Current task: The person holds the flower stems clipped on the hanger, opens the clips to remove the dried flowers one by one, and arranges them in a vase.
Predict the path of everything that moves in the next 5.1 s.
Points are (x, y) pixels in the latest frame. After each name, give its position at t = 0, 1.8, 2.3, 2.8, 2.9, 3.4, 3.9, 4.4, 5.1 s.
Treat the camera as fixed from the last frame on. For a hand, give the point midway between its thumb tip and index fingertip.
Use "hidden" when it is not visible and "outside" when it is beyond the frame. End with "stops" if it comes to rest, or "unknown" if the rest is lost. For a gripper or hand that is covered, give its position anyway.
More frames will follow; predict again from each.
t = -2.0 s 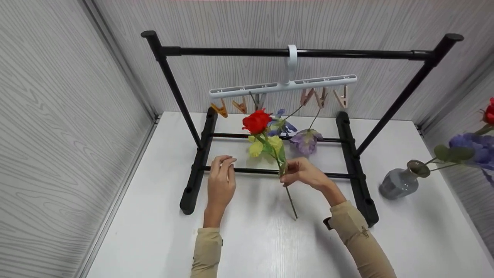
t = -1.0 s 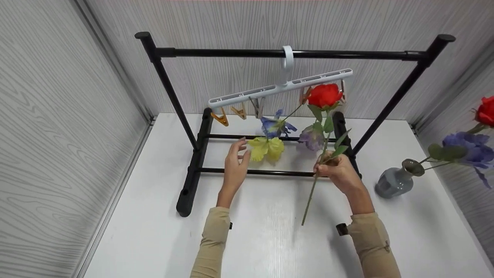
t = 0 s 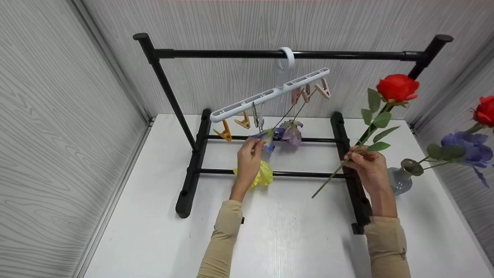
red rose with leafy stem: (381, 114) (486, 172) (486, 175) (486, 177) (487, 177) (470, 157) (466, 152) (466, 159) (466, 159)
yellow flower: (260, 171) (255, 177) (255, 177) (255, 176) (255, 176) (255, 177) (252, 176) (253, 177) (256, 179)
left hand: (261, 139) (252, 146) (251, 146) (251, 146) (251, 146) (251, 146) (249, 146) (250, 146) (253, 148)
right hand: (347, 148) (481, 154) unknown

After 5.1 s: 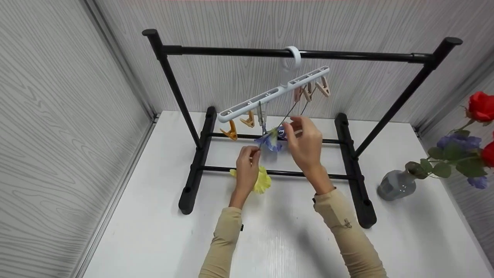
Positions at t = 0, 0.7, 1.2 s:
right hand: (284, 118) (259, 105) (258, 106)

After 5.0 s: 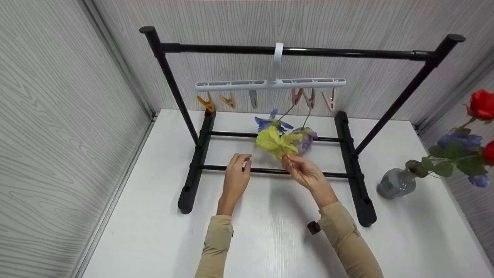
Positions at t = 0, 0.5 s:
yellow flower: (280, 144) (308, 132)
left hand: (249, 154) (247, 142)
right hand: (282, 152) (311, 148)

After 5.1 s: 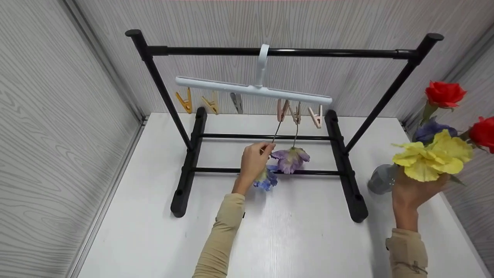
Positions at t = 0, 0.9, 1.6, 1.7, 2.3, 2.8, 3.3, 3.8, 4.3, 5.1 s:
yellow flower: (432, 160) (445, 166) stops
blue iris flower: (266, 177) (271, 177) (274, 181) (273, 181) (259, 181) (223, 158) (229, 146) (234, 143) (246, 142) (267, 141)
left hand: (271, 143) (274, 146) (277, 150) (277, 149) (270, 152) (253, 146) (255, 151) (250, 152) (253, 156) (243, 140)
right hand: (421, 148) (298, 127) (279, 101) (279, 101) (279, 99) (275, 113) (265, 154) (264, 164) (254, 164) (274, 151)

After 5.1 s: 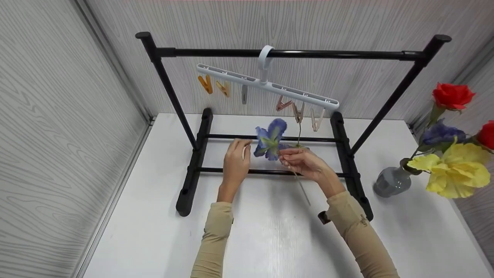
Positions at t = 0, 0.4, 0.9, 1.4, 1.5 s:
blue iris flower: (272, 141) (286, 145) (322, 124) (373, 112) (379, 111)
light purple flower: (298, 148) (298, 148) (298, 148) (290, 135) (292, 136)
left hand: (248, 140) (251, 142) (265, 140) (283, 126) (286, 125)
right hand: (279, 152) (298, 152) (329, 155) (359, 146) (362, 144)

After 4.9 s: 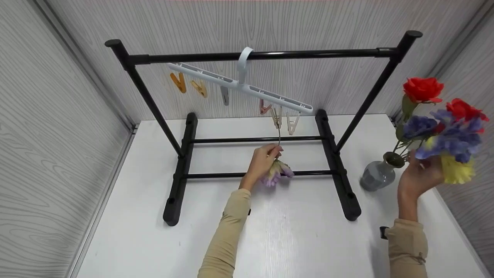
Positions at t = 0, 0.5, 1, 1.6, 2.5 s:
blue iris flower: (452, 139) (399, 154) stops
light purple flower: (277, 171) (276, 172) (278, 175) (278, 180) (231, 164)
left hand: (278, 146) (277, 146) (278, 148) (280, 152) (258, 155)
right hand: (412, 148) (392, 159) (327, 157) (275, 112) (274, 103)

